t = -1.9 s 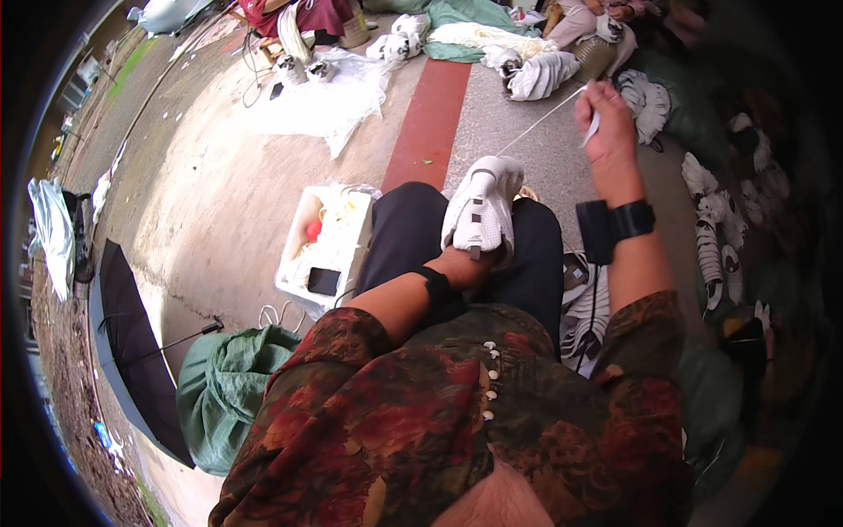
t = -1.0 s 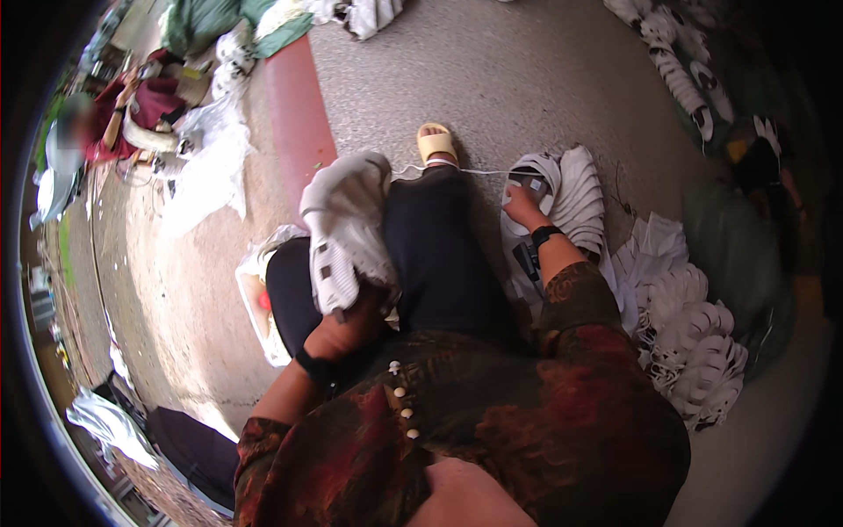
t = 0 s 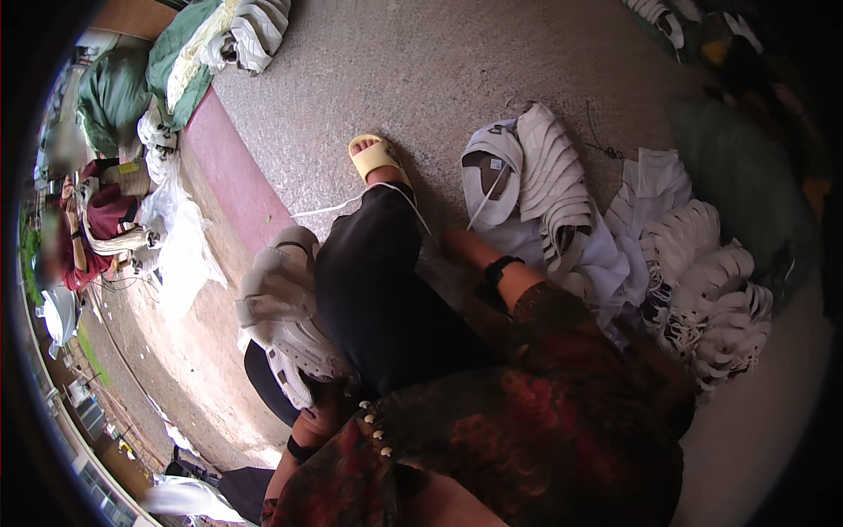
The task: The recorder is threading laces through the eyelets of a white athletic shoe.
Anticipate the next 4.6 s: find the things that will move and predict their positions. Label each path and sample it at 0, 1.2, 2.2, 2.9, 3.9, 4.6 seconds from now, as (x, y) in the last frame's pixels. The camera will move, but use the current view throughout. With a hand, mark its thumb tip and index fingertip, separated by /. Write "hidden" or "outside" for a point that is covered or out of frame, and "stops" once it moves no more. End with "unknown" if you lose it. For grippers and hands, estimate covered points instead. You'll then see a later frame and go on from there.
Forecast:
white athletic shoe: (287, 316) (296, 316) (285, 334) (290, 318) (296, 302) (290, 310)
left hand: (356, 364)/(345, 352) (355, 349)/(348, 328) (317, 370)/(298, 360) (344, 362)/(323, 343) (326, 336)/(307, 318) (320, 333)/(296, 318)
right hand: (444, 247)/(446, 246) (505, 290)/(517, 282) (345, 304)/(337, 290) (337, 305)/(340, 291) (344, 272)/(342, 264) (343, 311)/(339, 278)

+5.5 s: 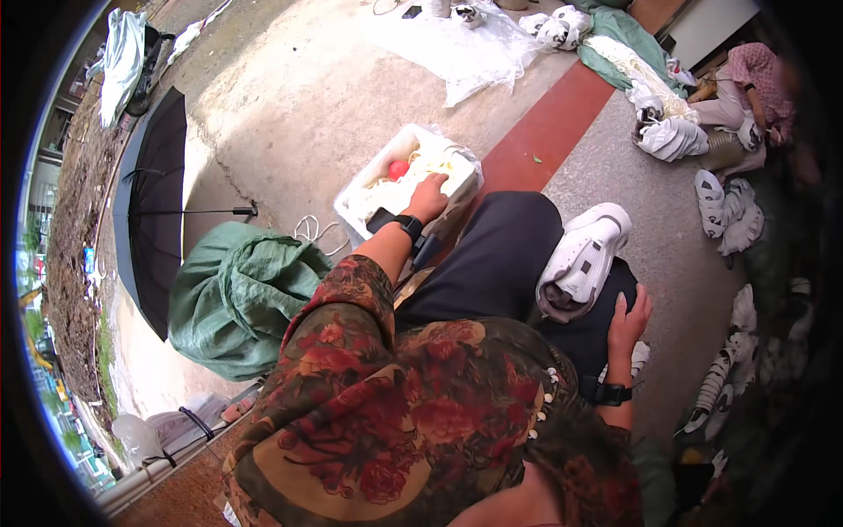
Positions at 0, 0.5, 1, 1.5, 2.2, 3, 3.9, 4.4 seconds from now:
white shoelace: hidden hidden hidden (556, 288) (478, 250) (574, 236) (583, 239) (582, 237)
left hand: (442, 193)/(448, 178) (438, 194)/(438, 178) (490, 199)/(493, 199) (522, 263)/(520, 261) (578, 303)/(579, 298) (575, 233)/(572, 229) (579, 235)/(581, 232) (581, 238)/(580, 231)
right hand: (622, 295)/(637, 285) (618, 302)/(634, 288) (599, 291)/(619, 272) (579, 318)/(572, 317) (584, 308)/(583, 311) (585, 245)/(596, 247) stops

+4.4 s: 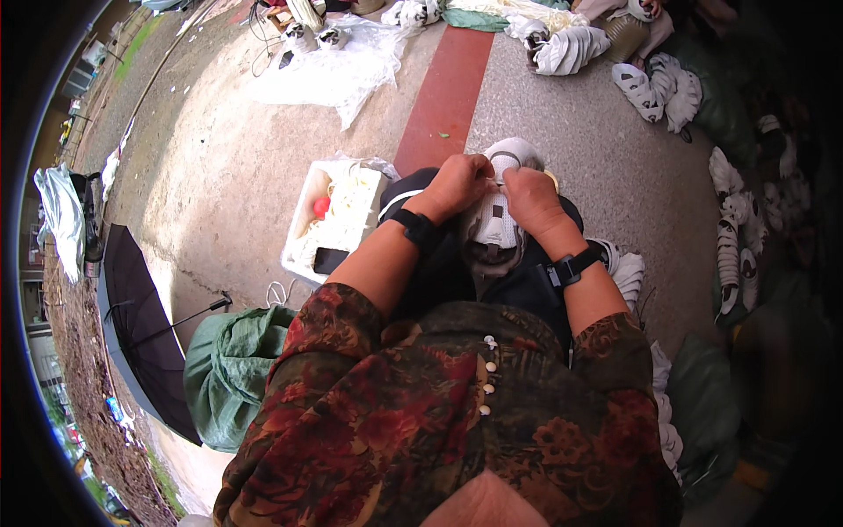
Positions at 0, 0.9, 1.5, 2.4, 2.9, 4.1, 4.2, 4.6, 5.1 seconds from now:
white shoelace: (494, 184) (499, 183) (506, 183) (506, 184) (493, 184) (503, 185) (501, 183) (500, 179) (516, 188)
left hand: (493, 186)/(489, 179) (490, 187)/(490, 181) (332, 183)/(330, 187) (222, 249)/(220, 254) (461, 211)/(457, 217) (487, 201)/(475, 197) (486, 201)/(474, 198) (485, 190)/(477, 190) (513, 197)/(509, 193)
right hand: (507, 188)/(512, 185) (514, 188)/(513, 172) (673, 225)/(673, 225) (709, 325)/(708, 328) (523, 193)/(533, 199) (523, 180)/(532, 185) (521, 179)/(531, 184) (514, 174)/(524, 181) (519, 190)/(518, 188)

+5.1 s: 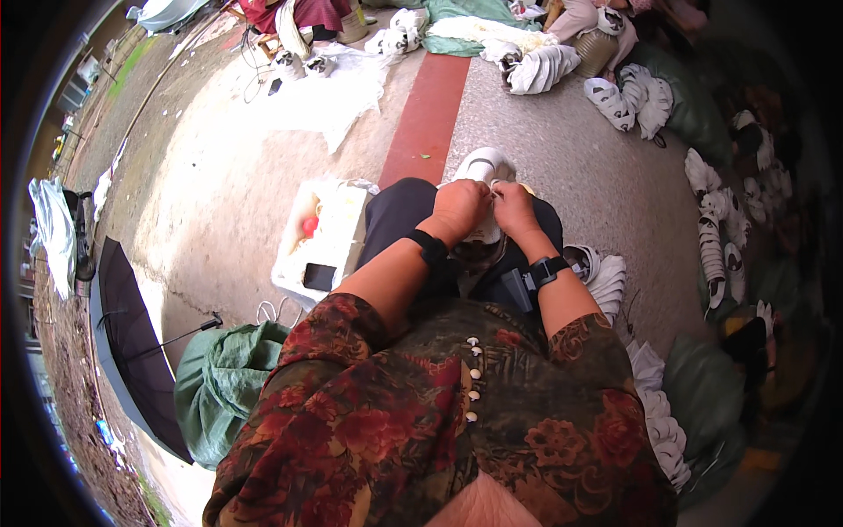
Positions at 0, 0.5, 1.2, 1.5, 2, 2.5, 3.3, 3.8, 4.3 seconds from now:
white shoelace: (491, 192) (482, 198) (459, 184) (465, 184) (465, 190) (480, 183) (508, 171) (504, 193) (484, 192)
left hand: (488, 200)/(484, 197) (472, 206)/(468, 206) (453, 185)/(450, 185) (458, 182)/(457, 179) (461, 187)/(456, 185) (464, 193)/(456, 191) (462, 189)/(462, 188) (464, 215)/(465, 208) (484, 193)/(480, 195)
right hand: (494, 195)/(493, 193) (488, 198)/(488, 202) (476, 200)/(473, 189) (473, 202)/(472, 181) (469, 199)/(469, 196) (468, 190)/(468, 189) (583, 157)/(577, 170) (529, 186)/(528, 183) (491, 190)/(482, 196)

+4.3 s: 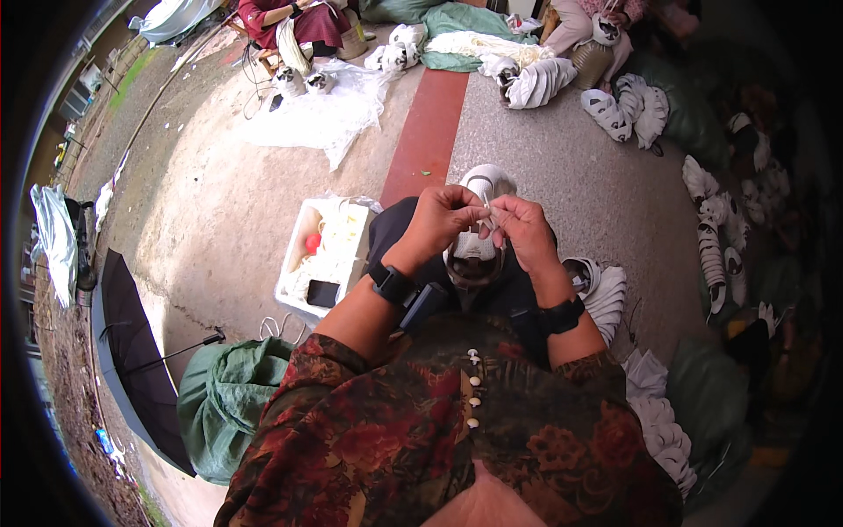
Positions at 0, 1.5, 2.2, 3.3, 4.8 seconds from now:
white shoelace: (486, 211) (596, 214) (590, 247) (595, 228) (467, 270)
left hand: (487, 212)/(483, 213) (461, 201)/(460, 195) (472, 199)/(468, 201) (455, 192)/(458, 191) (460, 198)/(460, 205)
right hand: (493, 209)/(485, 214) (821, 306)/(810, 288) (769, 292)/(756, 259) (793, 318)/(781, 301) (490, 212)/(498, 222)

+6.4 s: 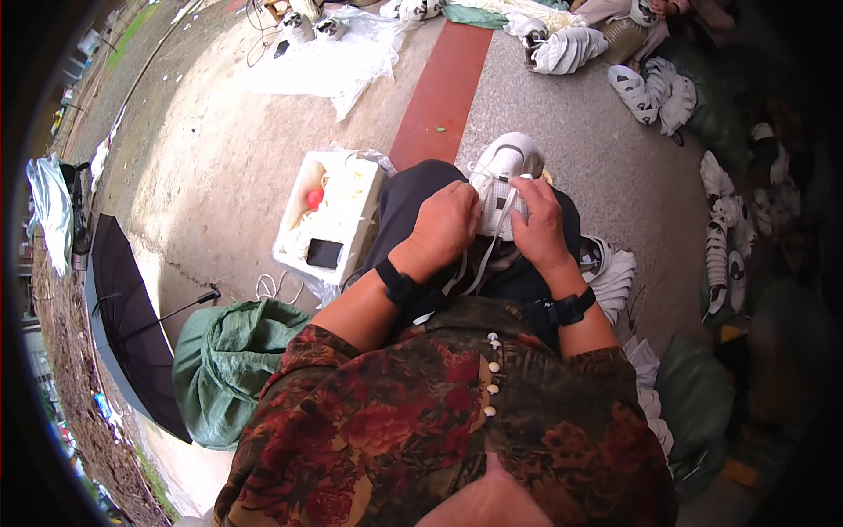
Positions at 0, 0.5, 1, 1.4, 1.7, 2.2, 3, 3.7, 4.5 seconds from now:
white athletic shoe: (501, 188) (511, 189) (502, 203) (502, 203) (502, 203) (505, 204) stops
white shoelace: (491, 237) (524, 246) (518, 192) (498, 183) (502, 187) (496, 186) (483, 191) (505, 182) (485, 185)
left hand: (481, 211)/(471, 208) (504, 213)/(494, 209) (435, 178)/(434, 187) (353, 187)/(351, 191) (382, 181)/(383, 174) (489, 193)/(482, 182) (478, 193)/(472, 182) (314, 204)/(313, 202) (308, 230)/(305, 238)
right hand: (513, 213)/(513, 186) (565, 200)/(551, 211) (671, 239)/(650, 252) (669, 279)/(658, 280) (593, 227)/(599, 216) (513, 181)/(516, 177) (506, 199)/(489, 187) (635, 255)/(635, 255) (617, 275)/(620, 283)

